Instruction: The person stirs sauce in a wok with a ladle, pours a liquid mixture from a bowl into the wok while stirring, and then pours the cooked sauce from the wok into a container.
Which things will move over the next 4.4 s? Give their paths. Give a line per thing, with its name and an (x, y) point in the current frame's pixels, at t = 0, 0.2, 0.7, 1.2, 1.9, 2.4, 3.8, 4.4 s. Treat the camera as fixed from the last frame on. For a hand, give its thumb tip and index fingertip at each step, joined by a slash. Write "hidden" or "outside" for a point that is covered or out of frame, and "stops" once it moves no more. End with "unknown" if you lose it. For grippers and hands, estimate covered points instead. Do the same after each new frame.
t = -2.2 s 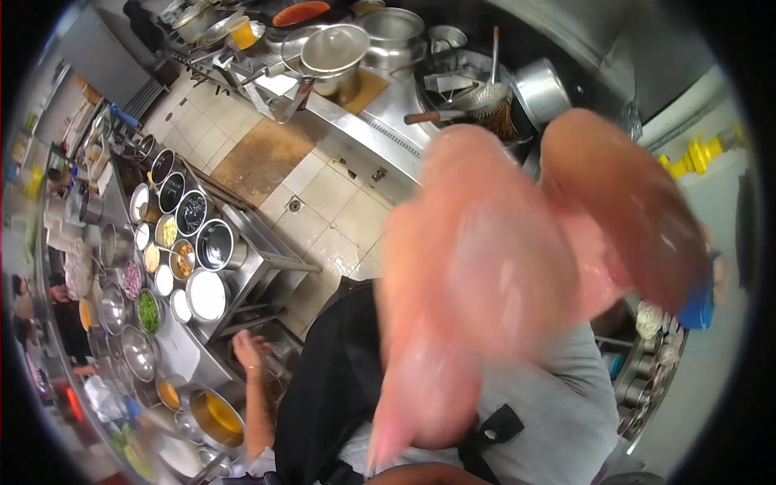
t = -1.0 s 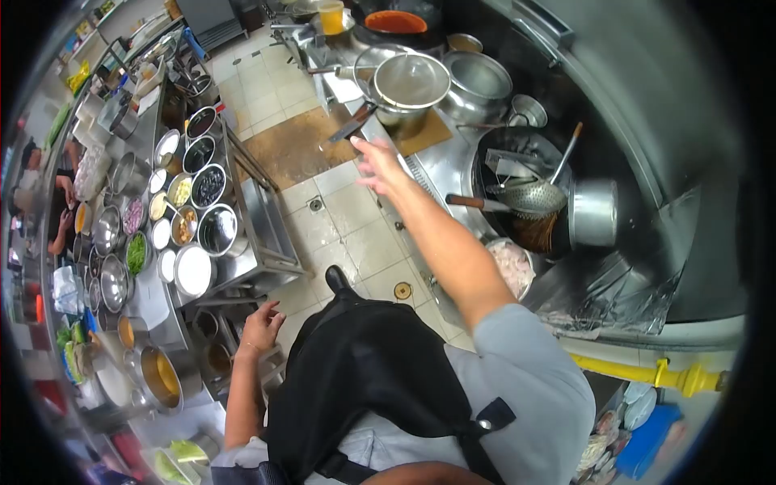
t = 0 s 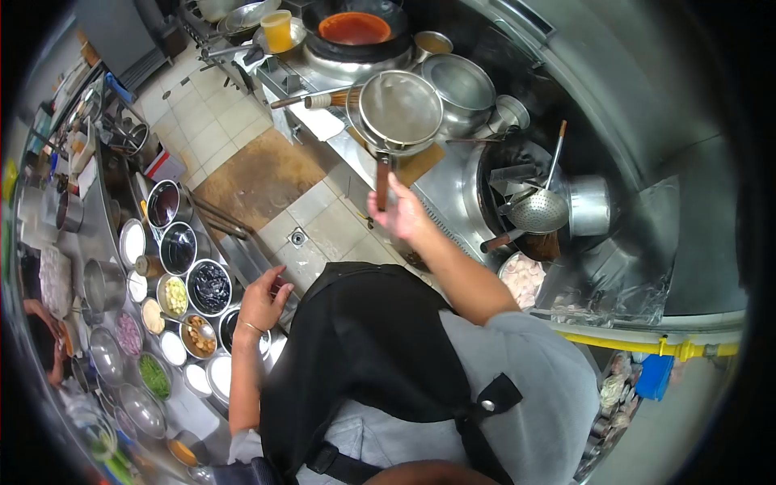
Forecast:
long steel ladle with wooden grip: (325, 93) (325, 93) (325, 93) (325, 93) (333, 84) (360, 62) (339, 37) hidden
left hand: (290, 285)/(283, 267) (280, 273)/(275, 257) (257, 169)/(255, 159) (247, 55)/(246, 50) (259, 8)/(258, 20) (241, 39)/(245, 34) (260, 11)/(266, 8) (257, 30)/(264, 31)
right hand: (393, 171)/(383, 178) (433, 185)/(431, 189) (496, 116)/(500, 107) (439, 45)/(443, 39) (279, 89)/(280, 95) (299, 74)/(317, 68) (300, 28)/(319, 22) outside

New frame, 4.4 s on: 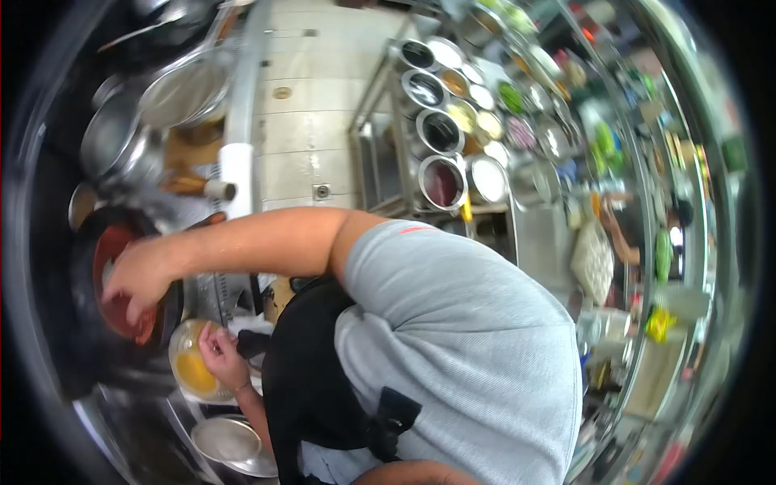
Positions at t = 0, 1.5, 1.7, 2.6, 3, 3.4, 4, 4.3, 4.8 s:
steel bowl of white slurry: (487, 179) (491, 178) (500, 174) (246, 243) (223, 293) (208, 282) (204, 272) (204, 274) (201, 282)
left hand: (221, 329)/(212, 319) (477, 179)/(474, 179) (485, 179)/(482, 181) (238, 281)/(240, 287) (223, 325)/(227, 328) (210, 315)/(211, 318) (199, 302)/(195, 304) (200, 307)/(200, 308) (197, 330)/(198, 340)
right hand: (139, 321)/(109, 301) (505, 189)/(509, 194) (516, 184)/(521, 189) (267, 221)/(273, 210) (208, 231)/(179, 219) (188, 197)/(167, 193) (179, 189)/(161, 185) (196, 231)/(192, 225) (193, 259)/(194, 253)

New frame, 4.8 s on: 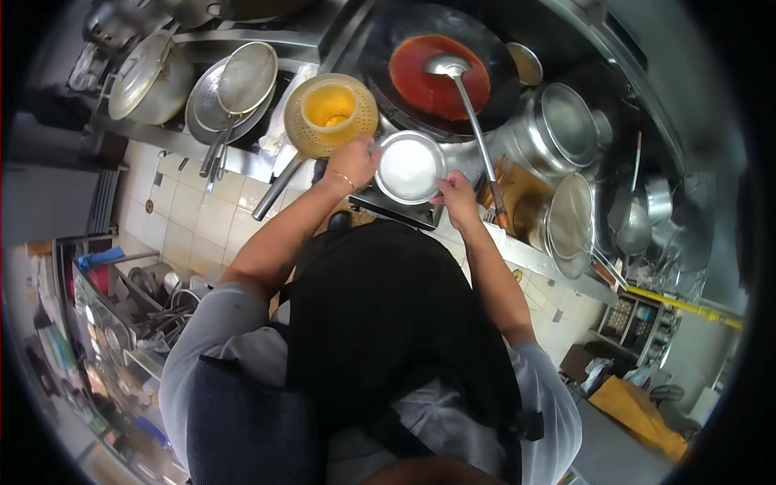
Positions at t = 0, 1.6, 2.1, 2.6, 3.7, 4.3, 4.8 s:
plastic tub of yellow liquid: (330, 107) (236, 439) (256, 452) stops
steel bowl of white slurry: (410, 167) (332, 117) (336, 125) stops
left hand: (375, 146)/(364, 139) (241, 435)/(243, 432) (193, 388)/(194, 380) (336, 139)/(333, 115) (335, 132)/(340, 107) (300, 114)/(300, 109) (166, 163)/(171, 153)
right hand: (437, 177)/(441, 181) (339, 134)/(340, 114) (462, 146)/(477, 109) (485, 186)/(507, 156) (520, 221)/(540, 199) (185, 84)/(173, 73) (115, 73)/(113, 72)

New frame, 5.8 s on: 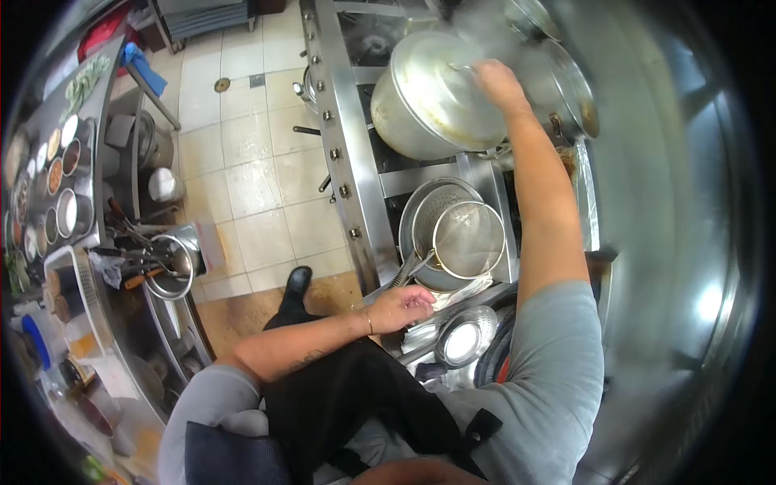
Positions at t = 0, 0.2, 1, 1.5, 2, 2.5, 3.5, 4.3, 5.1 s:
aluminium stockpot lid: (447, 89) (445, 83) (468, 107) stops
left hand: (427, 308)/(433, 301) (423, 316)/(430, 309) (476, 368)/(485, 351) (463, 364)/(482, 346) (463, 359)/(481, 341) (467, 351)/(471, 345) (463, 358)/(478, 339) (465, 357)/(478, 349) (460, 362)/(479, 344)
right hand: (479, 71)/(480, 68) (476, 79)/(477, 73) (527, 445)/(539, 439) (425, 479)/(435, 477) (384, 468)/(392, 468) (385, 459)/(394, 458) (391, 463)/(399, 461) (372, 457)/(374, 453) (385, 463)/(391, 461)

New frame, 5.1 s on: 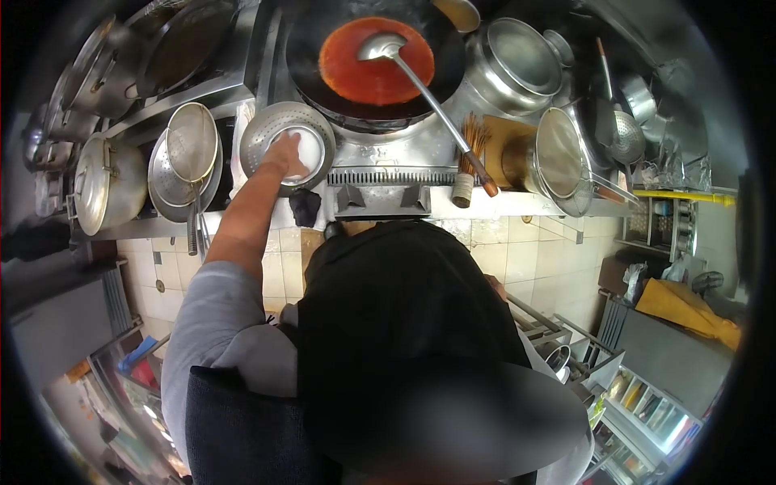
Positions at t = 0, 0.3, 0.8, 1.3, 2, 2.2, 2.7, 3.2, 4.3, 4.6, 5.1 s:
left hand: (303, 168)/(297, 133) (303, 162)/(297, 139) (296, 156)/(295, 141) (311, 161)/(301, 128) (297, 147)/(298, 139) (301, 159)/(306, 132) (303, 163)/(302, 129) (305, 155)/(301, 140) (305, 163)/(305, 134) (304, 155)/(302, 137) (301, 151)/(301, 133)
right hand: (477, 283)/(487, 271) (476, 287)/(481, 280) (480, 287)/(477, 283) (482, 280)/(485, 266) (477, 286)/(482, 279) (477, 278)/(478, 271) (477, 278)/(483, 269) (474, 281)/(479, 272) (471, 280)/(477, 268) (471, 288)/(476, 277) (468, 287)/(471, 279)

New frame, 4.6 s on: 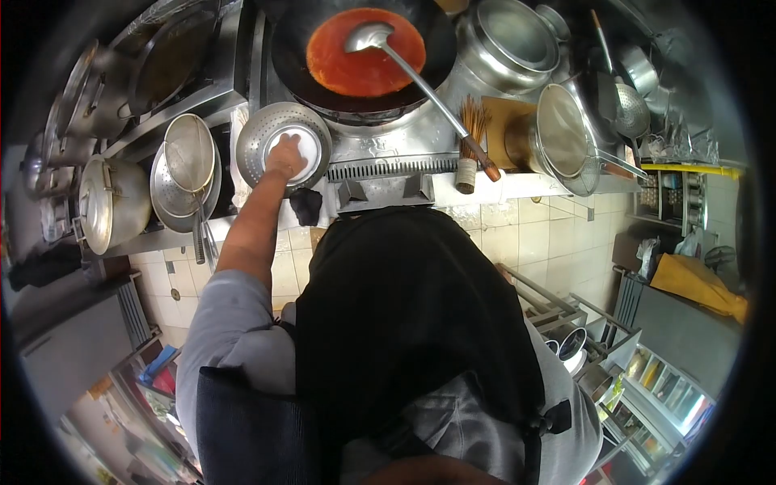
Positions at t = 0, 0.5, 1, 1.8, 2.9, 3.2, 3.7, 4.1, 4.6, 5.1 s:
right hand: (482, 274)/(487, 262) (479, 274)/(482, 265) (487, 270)/(493, 258) (483, 281)/(488, 272) (482, 246)/(485, 231) (485, 261)/(488, 248) (496, 264)/(488, 263) (483, 266)/(488, 255) (477, 280)/(480, 273) (476, 280)/(482, 268)

